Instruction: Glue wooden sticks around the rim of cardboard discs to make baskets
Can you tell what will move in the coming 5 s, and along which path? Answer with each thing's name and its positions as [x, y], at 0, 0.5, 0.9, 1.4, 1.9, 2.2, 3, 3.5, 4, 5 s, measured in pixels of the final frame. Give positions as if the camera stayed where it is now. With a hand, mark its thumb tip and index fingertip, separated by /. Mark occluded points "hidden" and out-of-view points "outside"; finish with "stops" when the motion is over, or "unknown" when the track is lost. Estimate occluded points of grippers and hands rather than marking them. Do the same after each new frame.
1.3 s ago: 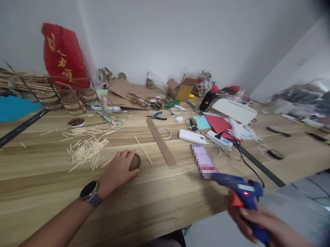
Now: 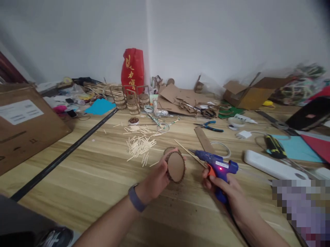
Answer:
blue hot glue gun: [218, 167] [218, 172] [213, 177] [218, 175] [219, 176] [219, 186] [222, 188] [225, 195] [221, 190] [232, 174]
cardboard disc with corrugated rim: [176, 167] [180, 178] [188, 204] [188, 186] [196, 187] [195, 193] [195, 198] [199, 200] [196, 196] [177, 182]
left hand: [165, 160]/[176, 149] [170, 161]/[183, 162] [189, 184]/[207, 199] [195, 213]/[190, 166] [204, 232]/[194, 170] [187, 184]/[192, 172] [186, 205]/[201, 181] [196, 201]/[203, 188] [195, 210]/[201, 184] [171, 185]/[186, 174]
right hand: [209, 174]/[205, 171] [205, 179]/[208, 176] [201, 189]/[202, 181] [203, 182]/[207, 177] [203, 188]/[207, 179] [198, 195]/[205, 189] [201, 198]/[210, 190] [201, 203]/[211, 198] [199, 195]/[206, 190] [216, 175]/[218, 173]

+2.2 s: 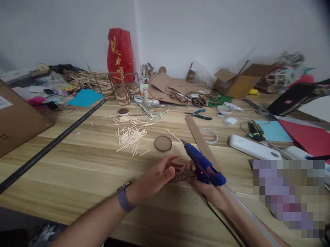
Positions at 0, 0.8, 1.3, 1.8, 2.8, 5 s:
blue hot glue gun: [204, 167] [207, 167] [210, 173] [206, 169] [218, 155] hidden
cardboard disc with corrugated rim: [182, 176] [181, 179] [185, 181] [182, 177] [166, 167] [181, 160]
left hand: [174, 167]/[180, 157] [171, 187]/[188, 164] [182, 182]/[190, 171] [181, 190]/[188, 167] [161, 170]/[175, 159] [136, 120]/[134, 116]
right hand: [185, 177]/[192, 171] [187, 179]/[196, 172] [187, 183]/[197, 178] [186, 177]/[193, 172] [203, 158]/[205, 156] unknown

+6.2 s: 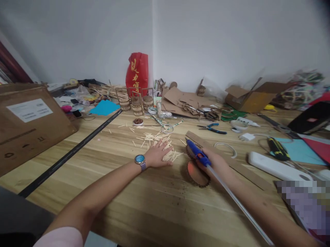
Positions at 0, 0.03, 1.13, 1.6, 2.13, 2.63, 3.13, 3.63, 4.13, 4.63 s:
blue hot glue gun: [199, 154] [201, 155] [170, 178] [186, 182] [195, 171] [214, 164] [217, 172] [215, 180] [211, 185] [208, 187]
cardboard disc with corrugated rim: [199, 174] [199, 174] [199, 174] [199, 174] [199, 174] [184, 177] [180, 171] [178, 175] [176, 172] [175, 171]
cardboard disc with corrugated rim: [193, 152] [193, 152] [193, 152] [166, 167] [144, 162] stops
pile of short wooden sticks: [166, 152] [169, 152] [180, 149] stops
left hand: [173, 166]/[173, 147] [177, 165]/[176, 147] [151, 162]/[153, 152] [164, 181]/[168, 155] [149, 176]/[150, 153] [190, 190]/[187, 164] [179, 183]/[181, 160] [180, 187]/[181, 162] [177, 184]/[178, 161] [177, 183]/[178, 160]
right hand: [196, 160]/[196, 160] [198, 161]/[199, 162] [172, 183]/[170, 182] [183, 188]/[186, 186] [193, 178]/[195, 178] [204, 168]/[202, 166] [208, 175]/[205, 177] [205, 184]/[202, 183] [203, 190]/[201, 192] [200, 190]/[200, 190]

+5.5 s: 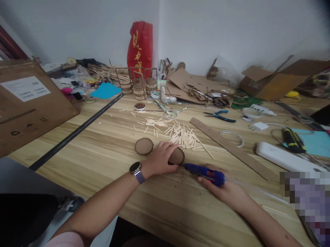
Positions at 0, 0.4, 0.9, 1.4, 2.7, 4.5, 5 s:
blue hot glue gun: [207, 174] [210, 170] [217, 173] [217, 179] [217, 179] [217, 179] [219, 177]
cardboard disc with corrugated rim: [176, 156] [176, 157] [174, 155] [175, 156] [180, 152] [182, 152] [178, 150]
left hand: [177, 167]/[180, 146] [177, 168]/[180, 146] [175, 165]/[179, 144] [177, 166]/[180, 146] [183, 163]/[184, 144] [185, 160]/[186, 147] [179, 158]/[182, 147]
right hand: [199, 175]/[198, 175] [201, 170]/[202, 173] [210, 171]/[224, 189] unknown

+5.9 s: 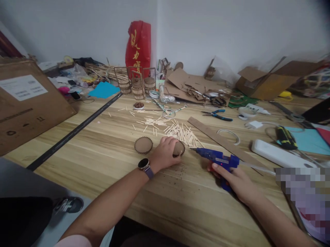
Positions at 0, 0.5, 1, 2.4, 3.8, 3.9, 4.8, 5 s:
blue hot glue gun: [220, 160] [210, 168] [205, 167] [215, 162] [211, 185] stops
short wooden stick: hidden hidden hidden hidden [194, 151] [192, 153] [183, 156] [182, 155]
right hand: [210, 163]/[210, 169] [201, 172]/[198, 175] [198, 171]/[196, 172] [205, 163]/[204, 172] [198, 154]/[192, 155] [194, 156]/[193, 160] [188, 156]/[185, 159] [187, 156]/[185, 158]

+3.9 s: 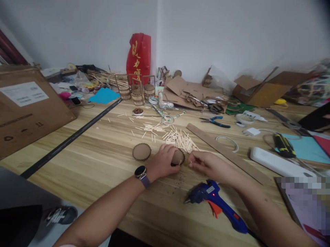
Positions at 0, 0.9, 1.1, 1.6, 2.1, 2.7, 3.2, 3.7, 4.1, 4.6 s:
blue hot glue gun: [210, 195] [210, 195] [210, 195] [210, 195] [210, 195] [210, 195] [212, 184] [213, 175] [214, 168] [216, 173]
short wooden stick: [190, 161] [181, 163] [181, 163] [182, 163] [182, 162] [182, 162] [181, 164] stops
right hand: [192, 164]/[192, 168] [186, 164]/[184, 167] [186, 163]/[183, 166] [185, 163]/[182, 165] [185, 163]/[183, 167] [190, 161]/[188, 161] unknown

